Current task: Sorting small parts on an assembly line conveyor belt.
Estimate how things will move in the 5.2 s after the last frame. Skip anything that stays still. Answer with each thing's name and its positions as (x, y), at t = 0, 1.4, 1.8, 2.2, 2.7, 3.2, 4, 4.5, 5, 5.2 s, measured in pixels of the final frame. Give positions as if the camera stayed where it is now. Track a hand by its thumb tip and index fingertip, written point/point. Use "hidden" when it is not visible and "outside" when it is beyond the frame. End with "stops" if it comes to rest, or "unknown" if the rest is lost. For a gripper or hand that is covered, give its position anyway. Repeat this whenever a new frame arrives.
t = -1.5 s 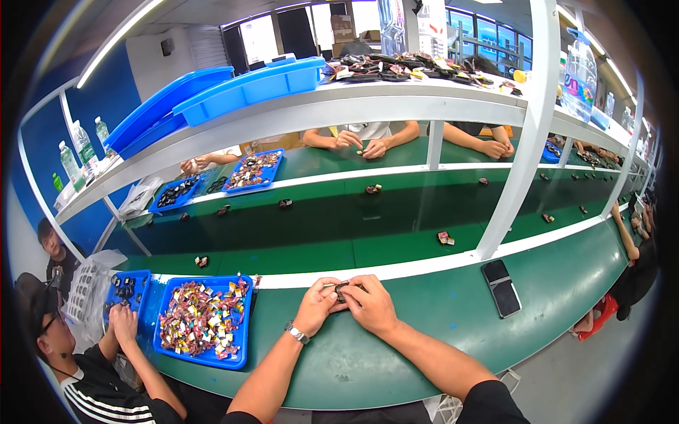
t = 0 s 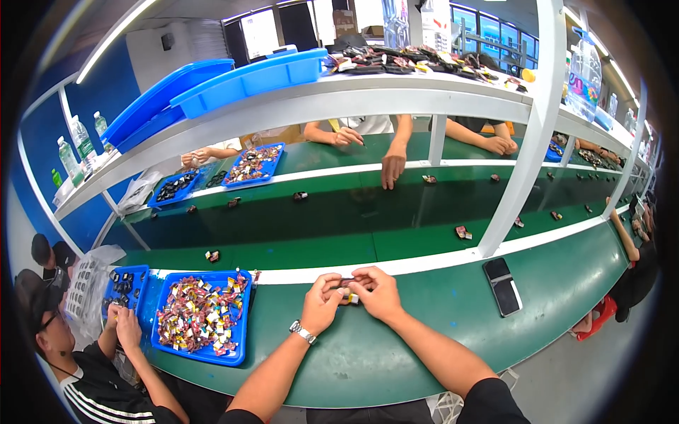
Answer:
small black part with wires and battery: (347, 290) (429, 290) stops
left hand: (340, 289)/(340, 278) (152, 281)/(152, 282) (173, 254)/(171, 256) (148, 263)/(147, 267) (177, 291)/(174, 292) (179, 294)/(179, 299) (143, 301)/(149, 307) (180, 338)/(198, 336) outside/(296, 417) outside
right hand: (352, 283)/(354, 273) (363, 267)/(360, 263) (375, 266)/(373, 261) (373, 264)/(371, 259) (377, 270)/(375, 266) (370, 273)/(369, 269) (358, 278)/(358, 276) stops

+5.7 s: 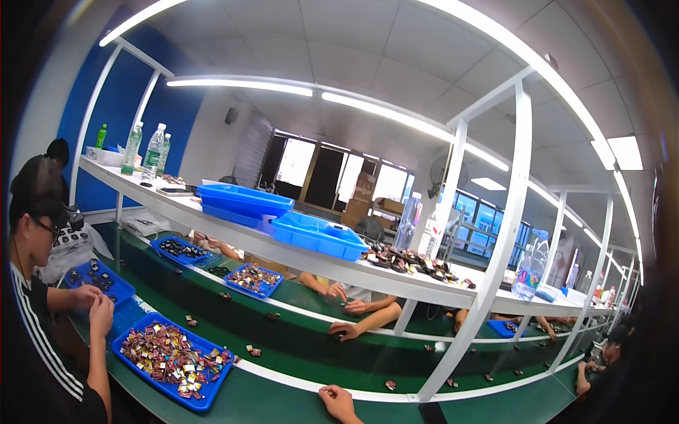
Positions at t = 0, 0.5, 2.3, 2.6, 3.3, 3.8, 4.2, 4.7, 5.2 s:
small black part with wires and battery: (254, 351) (254, 351) (254, 351) (254, 351) (290, 364) (305, 370) (315, 389) stops
left hand: outside outside (261, 394)/(278, 390) (269, 408)/(279, 406) (289, 366)/(283, 361) (306, 375)/(303, 367) (310, 392)/(313, 385) stops

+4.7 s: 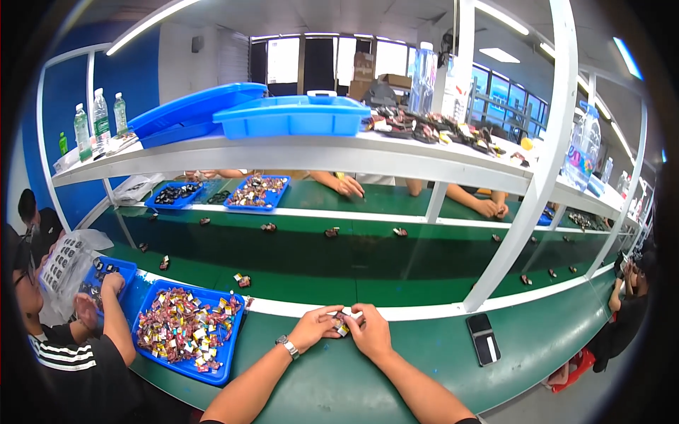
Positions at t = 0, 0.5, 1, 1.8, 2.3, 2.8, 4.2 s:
small black part with wires and battery: (341, 323) (339, 319) (348, 322) (351, 325) (346, 324) (363, 318) (339, 321)
left hand: (336, 322)/(340, 308) (334, 317)/(341, 309) (335, 320)/(339, 312) (284, 421)/(314, 415) (99, 306)/(103, 296) (331, 343)/(340, 331) (331, 320)/(338, 312)
right hand: (346, 319)/(352, 312) (343, 321)/(345, 313) (342, 323)/(347, 310) (343, 324)/(345, 318) (337, 323)/(341, 316) (346, 318)/(349, 311) (342, 328)/(343, 323)

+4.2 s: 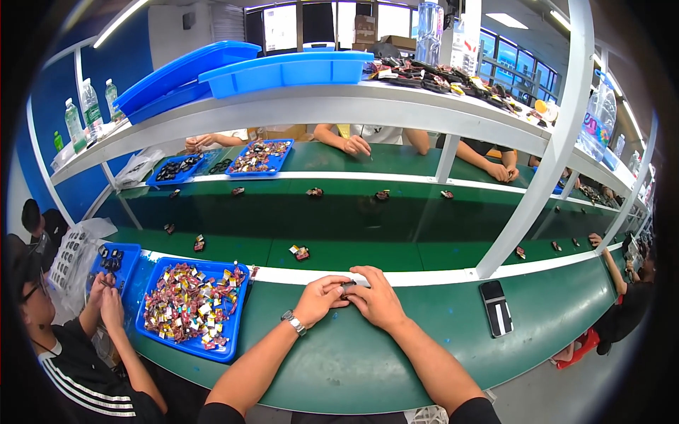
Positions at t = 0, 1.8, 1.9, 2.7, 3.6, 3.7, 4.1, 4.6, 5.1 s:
small black part with wires and battery: (348, 289) (365, 296) (366, 295) (372, 291) (340, 297) (336, 298) (327, 300) (345, 304) (387, 263)
right hand: (352, 296)/(353, 290) (349, 295)/(348, 290) (348, 296)/(348, 291) (347, 297)/(345, 292) (355, 291)/(354, 284) (354, 291)/(353, 284) (351, 292)/(351, 284) (351, 291)/(351, 282) (392, 252)/(396, 249)

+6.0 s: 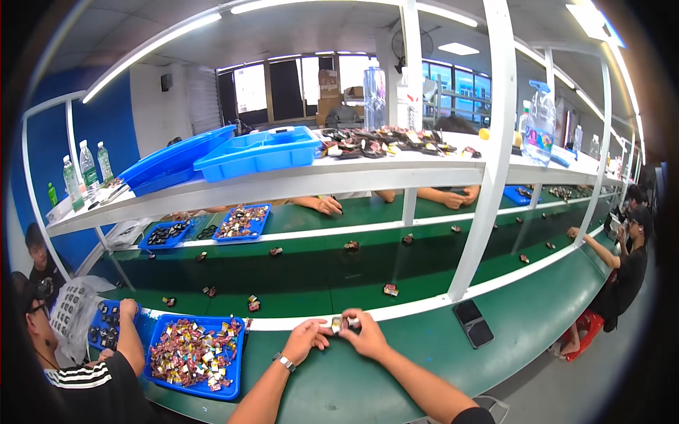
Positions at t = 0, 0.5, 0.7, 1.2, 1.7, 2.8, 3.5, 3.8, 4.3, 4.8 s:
small black part with wires and battery: (345, 323) (316, 334) (316, 323) (325, 328) (320, 332) (321, 326) (330, 326) stops
left hand: (317, 324)/(325, 324) (325, 331)/(333, 324) (328, 330)/(332, 319) (329, 339)/(331, 328) (329, 336)/(332, 325) (331, 342)/(335, 329) (327, 338)/(332, 329) stops
right hand: (342, 333)/(346, 316) (343, 341)/(337, 324) (340, 334)/(341, 322) (337, 340)/(337, 331) (339, 337)/(334, 330) (339, 340)/(338, 337) (336, 341)/(334, 337) (335, 342)/(331, 337) (334, 341)/(330, 335) (336, 336)/(335, 331)

